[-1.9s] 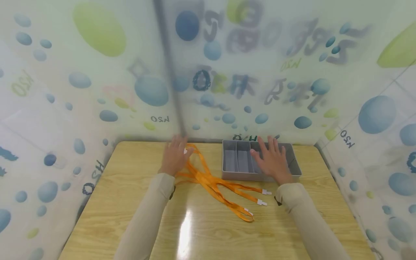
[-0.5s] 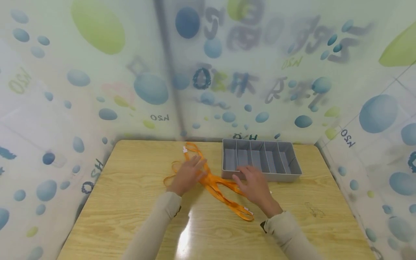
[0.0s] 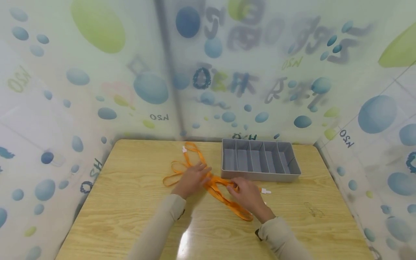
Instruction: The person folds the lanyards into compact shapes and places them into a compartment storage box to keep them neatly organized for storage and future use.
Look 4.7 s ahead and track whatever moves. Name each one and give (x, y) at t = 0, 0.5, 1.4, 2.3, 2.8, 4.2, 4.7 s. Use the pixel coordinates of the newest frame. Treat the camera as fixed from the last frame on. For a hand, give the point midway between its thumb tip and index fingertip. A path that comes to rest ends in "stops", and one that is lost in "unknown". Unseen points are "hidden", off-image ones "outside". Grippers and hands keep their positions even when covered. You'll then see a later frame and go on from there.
orange lanyard with white clip: (213, 181) (213, 181) (213, 181) (214, 183) (215, 184) (216, 177) (217, 171)
left hand: (208, 174) (210, 180) (210, 183) (210, 183) (210, 183) (210, 170) (211, 162)
right hand: (225, 186) (220, 192) (217, 195) (217, 195) (217, 193) (216, 189) (215, 188)

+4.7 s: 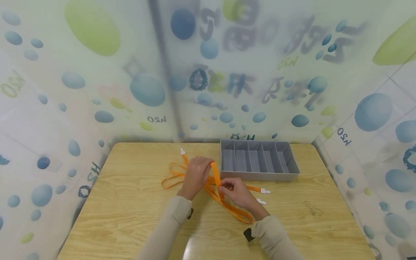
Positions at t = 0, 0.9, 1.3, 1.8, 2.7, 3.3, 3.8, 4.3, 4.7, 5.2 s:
orange lanyard with white clip: (215, 172) (215, 168) (218, 170) (221, 170) (223, 171) (219, 170) (216, 169) (219, 172) (222, 171) (224, 169)
left hand: (209, 163) (210, 150) (214, 149) (222, 153) (226, 156) (215, 147) (207, 144) (208, 147) (211, 151) (215, 157)
right hand: (214, 189) (214, 187) (216, 179) (219, 173) (212, 181) (213, 187) (212, 190) (215, 190) (219, 186) (223, 177)

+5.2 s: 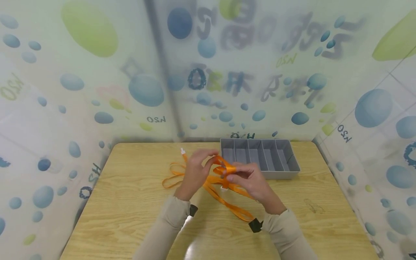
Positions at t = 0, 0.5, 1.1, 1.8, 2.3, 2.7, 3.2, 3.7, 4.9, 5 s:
left hand: (214, 156) (219, 162) (219, 165) (227, 178) (224, 177) (223, 178) (223, 179) (225, 181) (224, 177) (224, 176)
right hand: (222, 176) (223, 173) (223, 168) (224, 167) (223, 167) (224, 166) (224, 167) (224, 167) (227, 170) (228, 172)

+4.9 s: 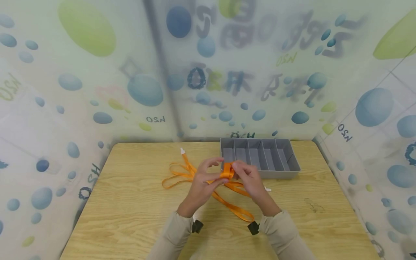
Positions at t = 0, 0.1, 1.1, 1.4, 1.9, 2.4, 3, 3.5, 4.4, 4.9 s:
orange lanyard with white clip: (228, 171) (227, 170) (223, 161) (224, 160) (226, 161) (233, 157) (237, 154) (235, 156) (231, 157) (229, 159)
left hand: (225, 177) (224, 177) (223, 163) (224, 162) (223, 162) (219, 160) (218, 161) (221, 167) stops
right hand: (227, 170) (228, 172) (219, 169) (219, 167) (220, 167) (227, 162) (231, 158) (230, 159) stops

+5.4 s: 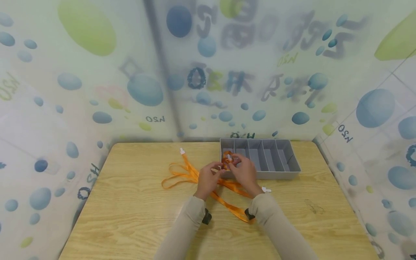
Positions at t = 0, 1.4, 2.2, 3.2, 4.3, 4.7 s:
left hand: (220, 168) (211, 179) (210, 181) (210, 184) (221, 185) (223, 185)
right hand: (227, 160) (228, 187) (227, 190) (227, 191) (224, 185) (226, 183)

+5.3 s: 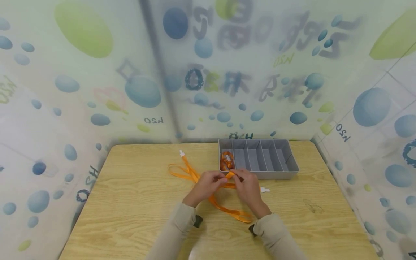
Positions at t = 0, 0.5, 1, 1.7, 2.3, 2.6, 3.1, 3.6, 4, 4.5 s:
orange lanyard with white clip: (229, 176) (232, 172) (232, 175) (232, 175) (230, 175) (230, 175) (229, 175) (226, 180) (222, 179) (221, 178)
left hand: (225, 181) (228, 181) (229, 183) (229, 183) (227, 176) (229, 179) (229, 182) (221, 174) (217, 168) (217, 161)
right hand: (228, 172) (231, 165) (233, 161) (232, 161) (230, 162) (229, 164) (227, 167) (221, 173) (222, 180) (221, 187)

